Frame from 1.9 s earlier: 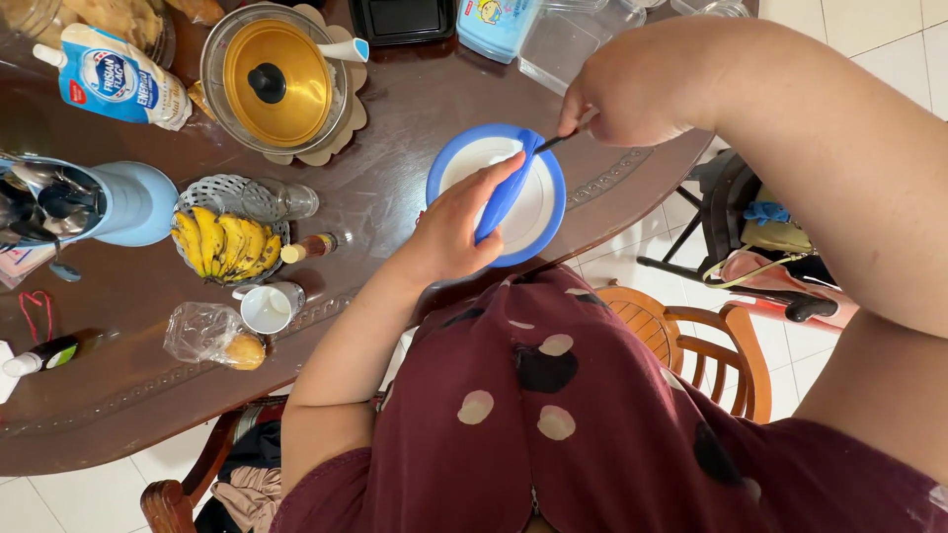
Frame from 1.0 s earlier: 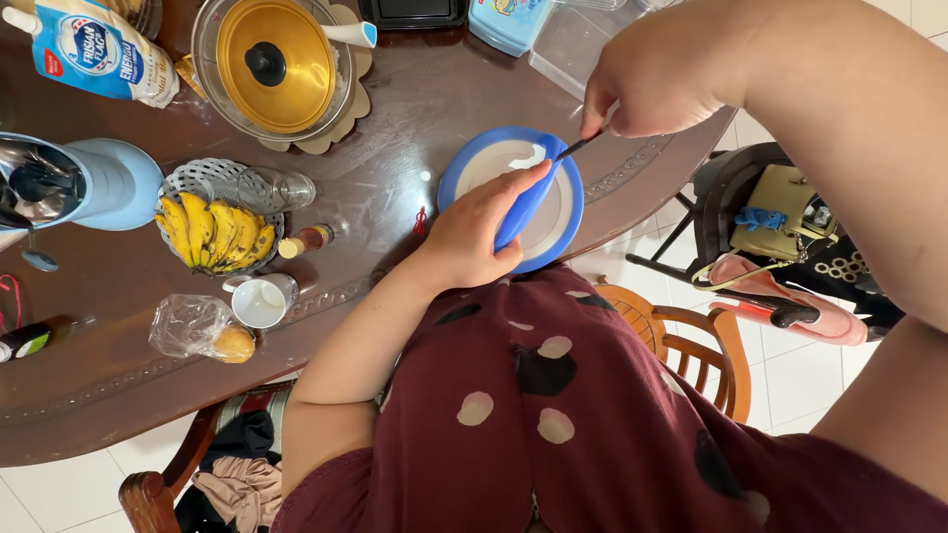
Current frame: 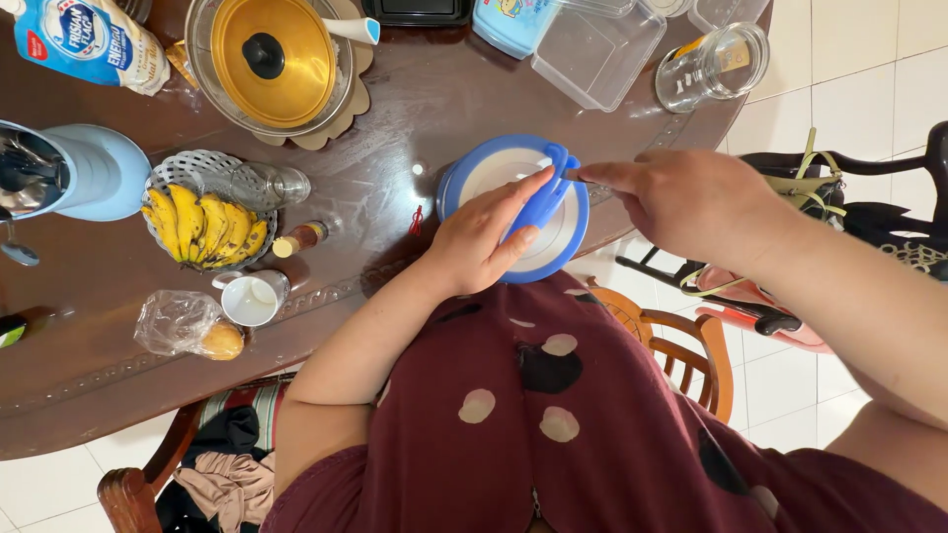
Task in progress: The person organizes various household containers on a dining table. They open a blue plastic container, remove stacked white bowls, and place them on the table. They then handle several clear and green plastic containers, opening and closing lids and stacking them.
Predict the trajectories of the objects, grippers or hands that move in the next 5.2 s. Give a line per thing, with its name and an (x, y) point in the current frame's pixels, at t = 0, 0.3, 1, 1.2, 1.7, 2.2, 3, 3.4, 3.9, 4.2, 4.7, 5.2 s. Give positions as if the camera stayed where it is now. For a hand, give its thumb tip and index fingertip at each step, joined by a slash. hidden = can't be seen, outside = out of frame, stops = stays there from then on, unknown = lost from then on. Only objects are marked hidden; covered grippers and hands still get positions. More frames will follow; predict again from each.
metal table knife: (578, 176) (591, 166) (4, 289) outside hidden hidden hidden hidden hidden hidden hidden hidden
blue plastic bowl carrier: (518, 209) (519, 204) (510, 208) (510, 208) (510, 208) (510, 208) (514, 204) (510, 221) (523, 187) stops
white round lid with knob: (514, 209) (514, 209) (514, 209) (514, 209) (514, 209) (514, 209) (514, 209) (514, 209) (514, 209) (514, 209) (514, 209) (564, 192)
left hand: (535, 234)/(547, 169) (529, 225)/(533, 155) (27, 318)/(10, 309) (44, 256)/outside (45, 182)/(31, 177) (124, 207)/(111, 206) (536, 203)/(546, 166) (456, 145)/(471, 99) (362, 121)/(369, 88) (284, 155)/(292, 134) (320, 169)/(275, 133) (507, 219)/(476, 158)
right hand: (629, 199)/(584, 172) (665, 180)/(598, 155) (453, 238)/(404, 186) (515, 221)/(486, 174) (666, 224)/(658, 187) (607, 233)/(606, 198) (545, 231)/(559, 202) (568, 231)/(580, 224) (655, 162)/(674, 154) (728, 167)/(724, 147) (705, 209)/(719, 188) (599, 207)/(614, 160)

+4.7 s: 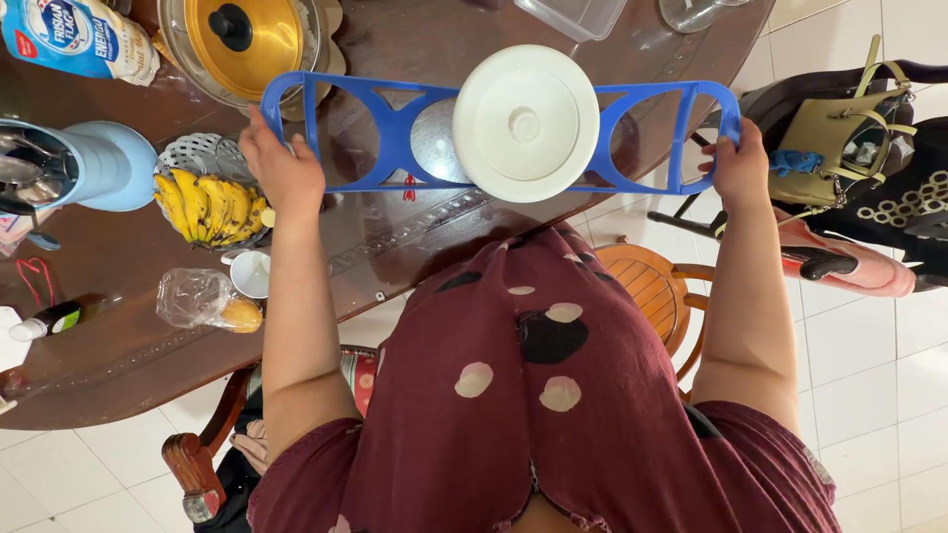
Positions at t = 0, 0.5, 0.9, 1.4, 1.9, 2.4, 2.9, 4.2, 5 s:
white plastic bowl: (521, 127) (522, 128) (531, 137) (485, 157) (476, 162) (461, 174) (467, 164) (465, 262) (365, 52)
white round lid with knob: (526, 123) (524, 124) (535, 135) (497, 158) (485, 161) (485, 173) (496, 161) (472, 274) (730, 7)
left hand: (299, 138)/(248, 106) (475, 164)/(439, 104) (480, 181)/(443, 101) (383, 156)/(457, 118) (381, 170)/(449, 130) (373, 172)/(452, 131) (389, 175)/(450, 134) (442, 192)/(482, 198) (325, 79)/(311, 59)
right hand: (723, 137)/(739, 111) (579, 141)/(593, 86) (569, 163)/(600, 96) (532, 181)/(564, 112) (488, 191)/(489, 151) (490, 196)/(486, 157) (488, 195)/(488, 144) (458, 263)/(460, 211) (752, 21)/(790, 6)

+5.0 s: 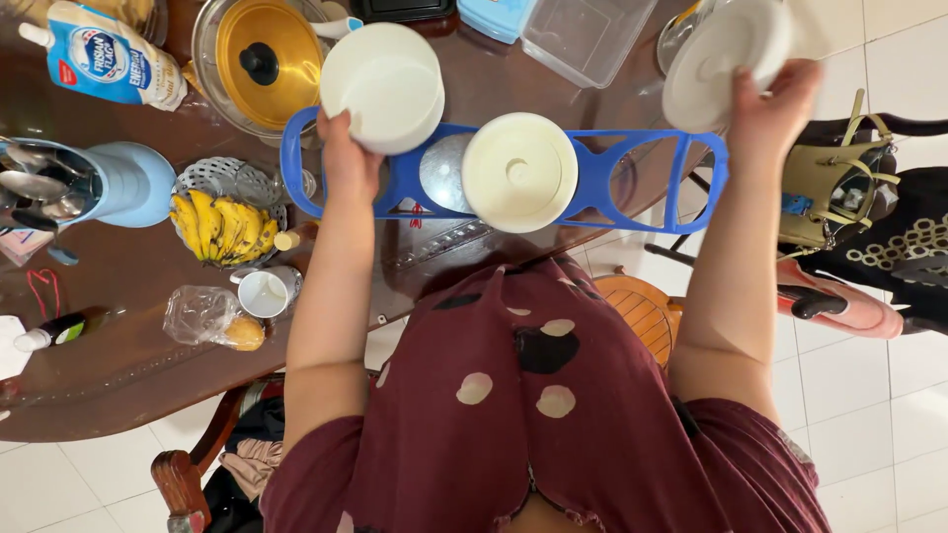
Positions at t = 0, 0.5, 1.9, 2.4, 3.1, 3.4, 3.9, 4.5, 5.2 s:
white plastic bowl: (382, 89) (423, 57) (415, 57) stops
white round lid with knob: (723, 65) (662, 76) (642, 92) stops
white plastic bowl: (517, 175) (517, 175) (470, 256) (445, 277) (424, 199) (428, 174) (451, 76) (502, 68) (506, 74)
cream round lid with knob: (520, 172) (520, 172) (472, 253) (466, 294) (662, 43) (670, 12) (627, 29) stops
left hand: (343, 111)/(330, 92) (402, 69)/(374, 67) (452, 229)/(469, 175) (431, 234)/(458, 220) (363, 185)/(379, 159) (370, 174)/(398, 159) (415, 102)/(393, 79) (467, 94)/(442, 71) (487, 198)/(452, 170)
right hand: (743, 79)/(778, 68) (685, 79)/(713, 62) (500, 219)/(502, 187) (476, 284)/(475, 246) (700, 53)/(738, 25) (693, 18)/outside (655, 39)/(702, 5) (597, 126)/(604, 99) (528, 191)/(559, 154)

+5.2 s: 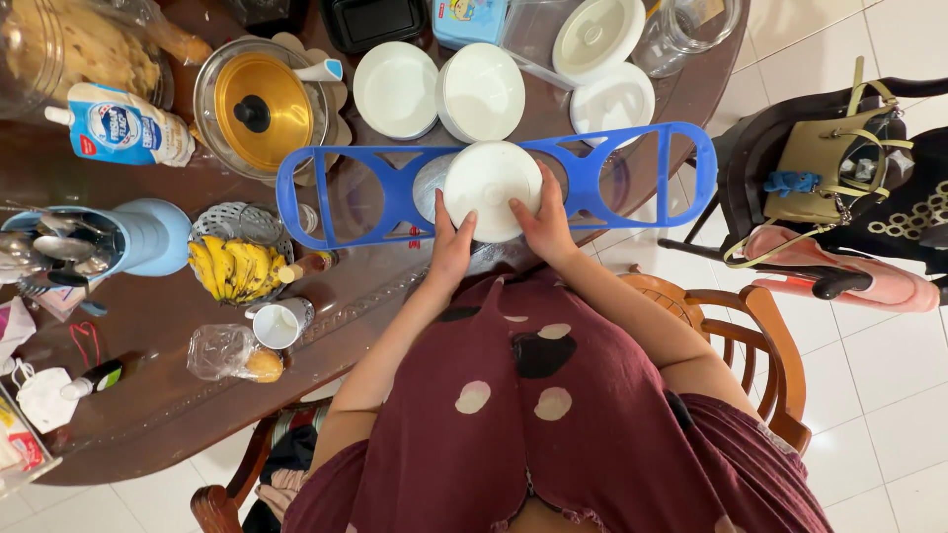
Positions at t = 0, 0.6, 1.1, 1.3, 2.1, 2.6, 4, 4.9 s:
white divided bowl: (492, 194) (473, 223) (432, 210) (412, 197) (467, 203) (420, 44) (373, 14) (373, 14)
white round lid with knob: (493, 191) (486, 235) (469, 244) (475, 222) outside outside hidden hidden
white round lid with knob: hidden (491, 170) (491, 170) (491, 170) (491, 170) (491, 170) (489, 190) (537, 136)
left hand: (472, 214)/(439, 191) (424, 242)/(435, 213) (407, 244)/(401, 214) (386, 224)/(375, 196) (371, 230)/(377, 179) (373, 79)/(365, 47) (460, 209)/(445, 194) (473, 232)/(456, 201)
right hand: (514, 202)/(539, 163) (516, 219)/(521, 189) (504, 232)/(504, 199) (514, 214)/(516, 182) outside (618, 10)/outside (514, 201)/(532, 171) (564, 173)/(572, 156)

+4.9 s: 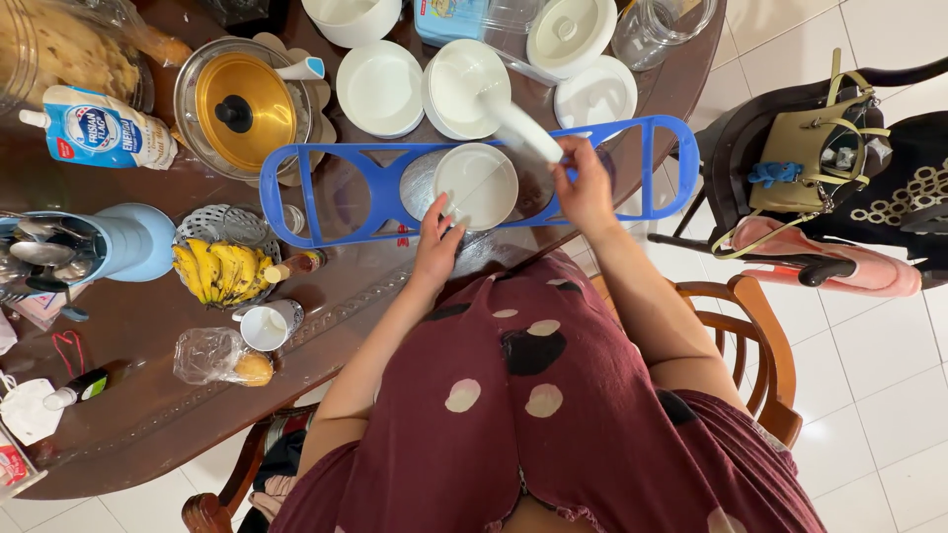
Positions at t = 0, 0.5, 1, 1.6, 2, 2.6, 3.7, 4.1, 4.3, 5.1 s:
white round lid with knob: (523, 129) (543, 106) (548, 112) stops
left hand: (461, 228)/(443, 198) (465, 249)/(462, 233) (532, 216)/(525, 197) (713, 192)/(719, 175) (713, 183)/(720, 170) (761, 129)/(764, 116) outside outside outside outside
right hand: (550, 166)/(557, 148) (575, 138)/(564, 126) (660, 137)/(654, 114) (700, 194)/(691, 185) (694, 193)/(692, 189) (740, 122)/(725, 110) outside outside outside outside

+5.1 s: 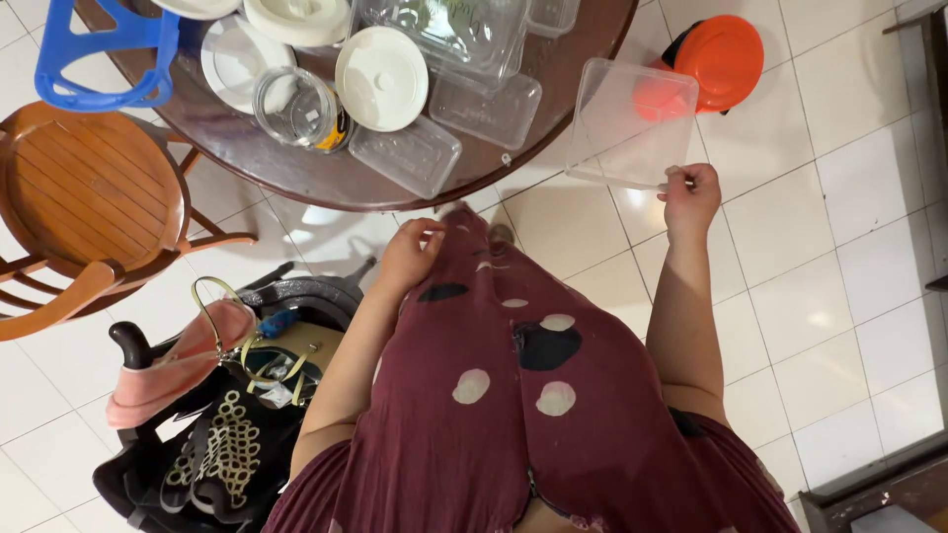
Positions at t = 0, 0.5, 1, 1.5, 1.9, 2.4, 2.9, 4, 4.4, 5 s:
clear square plastic container: (633, 126) (508, 13) outside (471, 62) (500, 41) (517, 18) (522, 32) (546, 207) (577, 340) (619, 433)
clear square plastic lid: hidden hidden hidden hidden hidden (493, 11) (488, 23) (516, 154) (503, 266) (527, 299)
clear clamshell box with writing: (444, 30) (444, 30) (444, 30) (444, 30) (444, 30) outside outside stops
small clear plastic tub: (551, 13) (551, 13) (551, 13) outside stops
left hand: (441, 235)/(440, 228) (484, 159)/(448, 104) (394, 135)/(374, 136) (454, 206)/(440, 202) (480, 195)/(471, 196) (487, 184)/(476, 189) (490, 192)/(478, 196) (493, 243)/(457, 246) (511, 310)/(467, 312) (550, 328)/(493, 337)
right hand: (675, 167)/(679, 171) (594, 111)/(602, 112) (537, 76)/(537, 68) (563, 35)/(555, 25) (533, 58)/(519, 65) outside (496, 55)/(475, 54) (492, 77)/(464, 71) (494, 196)/(478, 189) (518, 230)/(501, 214)

